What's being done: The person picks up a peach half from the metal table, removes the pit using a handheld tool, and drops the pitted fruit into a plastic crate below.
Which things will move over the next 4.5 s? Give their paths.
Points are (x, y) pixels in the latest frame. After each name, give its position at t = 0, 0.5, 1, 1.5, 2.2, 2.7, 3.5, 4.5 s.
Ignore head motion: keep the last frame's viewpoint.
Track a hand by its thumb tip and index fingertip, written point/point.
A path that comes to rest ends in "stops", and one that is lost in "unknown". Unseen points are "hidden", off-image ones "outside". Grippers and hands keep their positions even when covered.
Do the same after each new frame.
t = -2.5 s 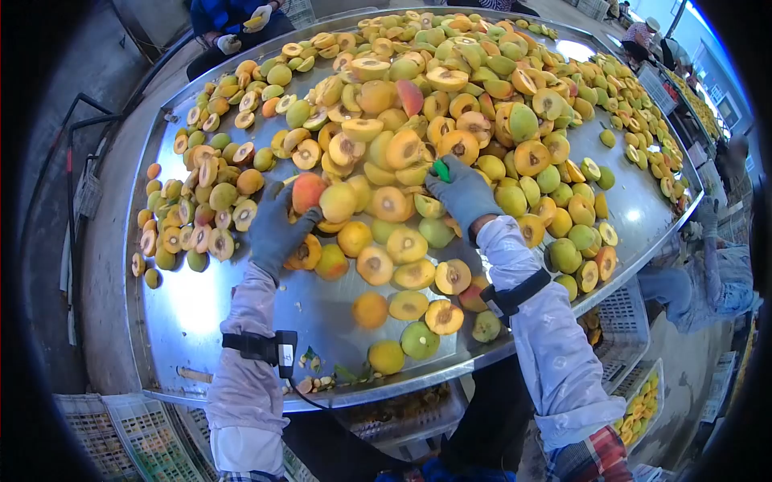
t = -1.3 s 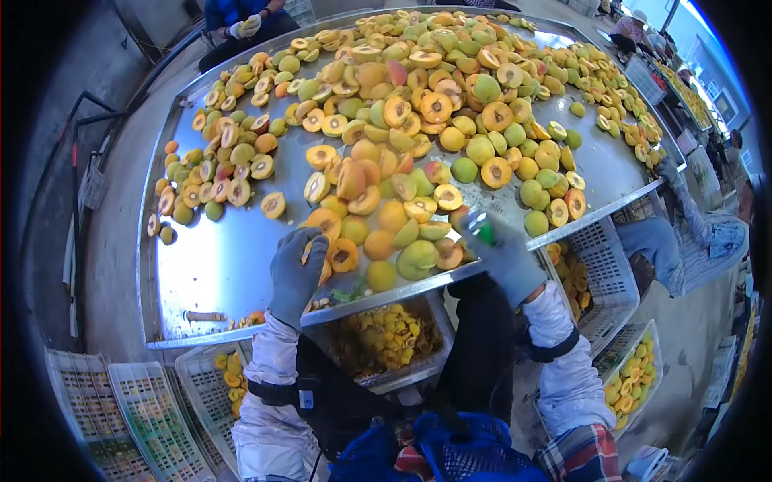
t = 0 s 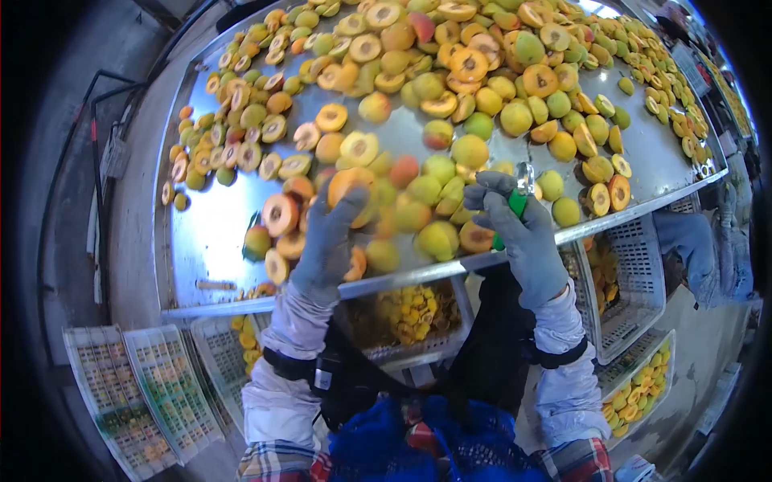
green-handled pitting tool: (517, 200) (394, 360) (365, 370) (360, 374) (358, 379) (348, 394) (366, 326) (359, 371)
orange peach half: (350, 193) (355, 343) (337, 360) (335, 370) (345, 359) (361, 348) hidden hidden
orange peach half: hidden (312, 272) (312, 272) (312, 272) (312, 272) (312, 272) (312, 272) (330, 354)
left hand: (359, 189)/(364, 179) (338, 346)/(349, 313) (312, 357)/(325, 329) (306, 361)/(327, 343) (317, 350)/(337, 335) (332, 331)/(362, 335) (283, 304)/(255, 289) (314, 341)/(335, 323)
right hand: (492, 194)/(483, 179) (379, 373)/(397, 362) (348, 384)/(361, 379) (344, 385)/(366, 373) (342, 385)/(356, 400) (344, 390)/(355, 416) (360, 332)/(373, 351) (343, 379)/(355, 392)

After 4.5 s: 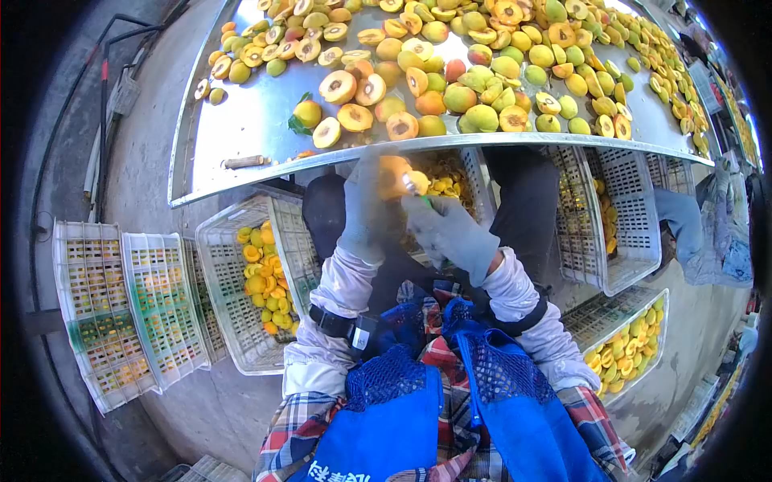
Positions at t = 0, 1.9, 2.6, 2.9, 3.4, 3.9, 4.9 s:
green-handled pitting tool: (421, 195) (422, 203) (400, 221) (407, 200) (412, 215) (413, 218) (423, 202)
orange peach half: (393, 177) (260, 229) hidden hidden hidden hidden hidden
yellow peach half: (327, 133) (327, 133) (327, 134) (385, 183) (399, 191) (411, 191) hidden
left hand: (382, 158)/(397, 156) (259, 212)/(252, 211) (335, 130)/(318, 127) (363, 161)/(382, 150) (375, 175)/(395, 164) (395, 170)/(411, 167) (285, 169)/(277, 165)
right hand: (405, 200)/(408, 228) (423, 191)/(427, 227) (389, 230)/(395, 235) (395, 209)/(402, 220) (399, 223)/(406, 227) (407, 215)/(413, 256) (418, 189)/(422, 218)

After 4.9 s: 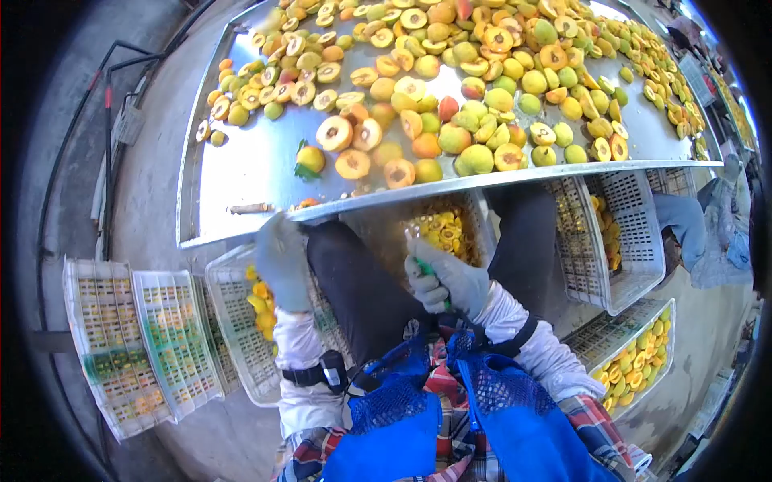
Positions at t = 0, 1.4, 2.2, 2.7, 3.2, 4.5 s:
green-handled pitting tool: (420, 255) (418, 260) (421, 260) (416, 243) (416, 243) (427, 278)
orange peach half: (352, 164) (414, 243) hidden hidden hidden hidden
yellow peach half with leaf: (310, 159) (310, 159) (310, 159) (322, 159) (396, 225) (428, 240)
left hand: (287, 225)/(280, 219) (378, 223)/(409, 213) (251, 260)/(242, 256) (332, 155)/(323, 153) (357, 210)/(388, 204) (418, 212)/(434, 220)
right hand: (414, 243)/(420, 271) (404, 271)/(404, 271) (420, 239)/(425, 274) (407, 254)/(407, 260) (405, 258)/(416, 254) (425, 257)/(427, 299)

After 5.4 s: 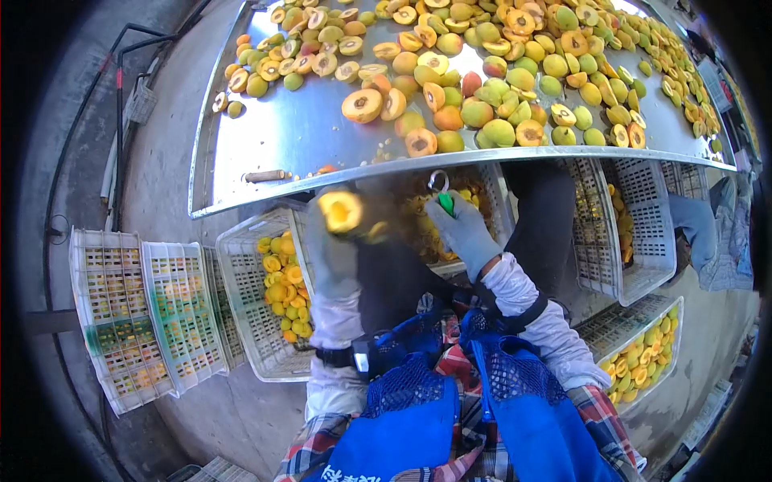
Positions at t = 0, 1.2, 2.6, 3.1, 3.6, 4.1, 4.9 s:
green-handled pitting tool: (444, 199) (507, 227) (451, 220) (462, 213) (468, 241) (472, 245) (466, 230)
large orange peach half: (362, 105) hidden (454, 197) (469, 186) (480, 188) (480, 194) (486, 197)
left hand: (318, 208)/(337, 193) (565, 152)/(544, 134) (407, 181)/(431, 171) (435, 169)/(439, 160) (455, 162)/(463, 163) (463, 175)/(462, 167) (452, 162)/(475, 169)
right hand: (428, 209)/(434, 210) (500, 242)/(501, 228) (449, 231)/(453, 228) (458, 219)/(455, 228) (470, 213)/(459, 254) (476, 216)/(465, 262) (472, 215)/(471, 257)

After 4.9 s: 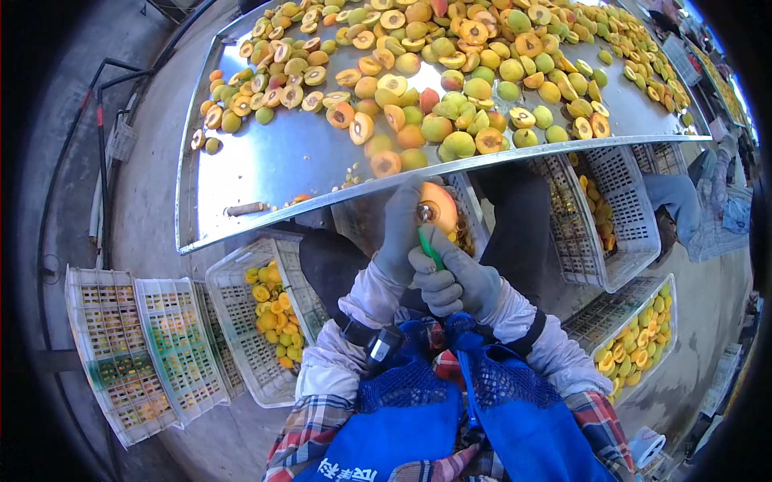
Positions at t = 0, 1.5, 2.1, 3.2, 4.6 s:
green-handled pitting tool: (428, 241) (415, 204) (408, 225) (406, 231) (408, 243)
orange peach half: (386, 164) (385, 163) (395, 205) (391, 212) hidden
left hand: (410, 179)/(434, 183) (391, 162)/(374, 153) (384, 204)/(392, 195) (365, 196)/(387, 193) (225, 267)/(223, 264)
right hand: (433, 226)/(435, 265) (418, 204)/(412, 231) (408, 229)/(408, 260) (401, 243)/(398, 247) (411, 226)/(416, 265)

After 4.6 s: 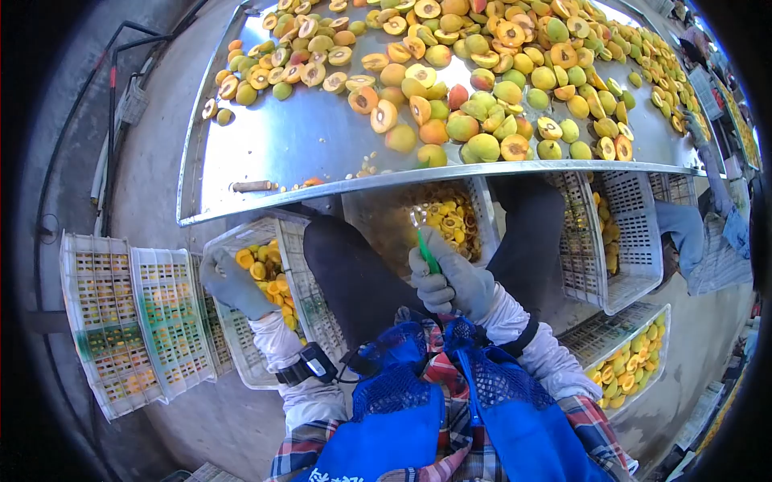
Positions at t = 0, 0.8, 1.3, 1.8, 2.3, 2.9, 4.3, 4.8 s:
green-handled pitting tool: (425, 246) (424, 201) (424, 219) (420, 231) (426, 269) (430, 273) (443, 224) (429, 210)
pale orange peach half: (384, 116) (389, 155) (415, 202) (416, 210) (421, 216) (432, 232) hidden hidden
yellow-orange peach half: (401, 137) (401, 137) (401, 137) (401, 137) (401, 137) (401, 137) (405, 134) (416, 191)
left hand: (226, 247)/(224, 243) (389, 147)/(370, 125) (414, 195)/(416, 178) (386, 184)/(410, 179) (404, 198)/(420, 193) (417, 204)/(442, 210) (414, 146)/(400, 120) (385, 172)/(419, 165)
right hand: (430, 229)/(430, 270) (426, 205)/(425, 240) (418, 229)/(408, 255) (416, 239)/(403, 259) (425, 242)/(424, 289) (434, 253)/(435, 298) (446, 206)/(440, 239) (428, 214)/(419, 249)

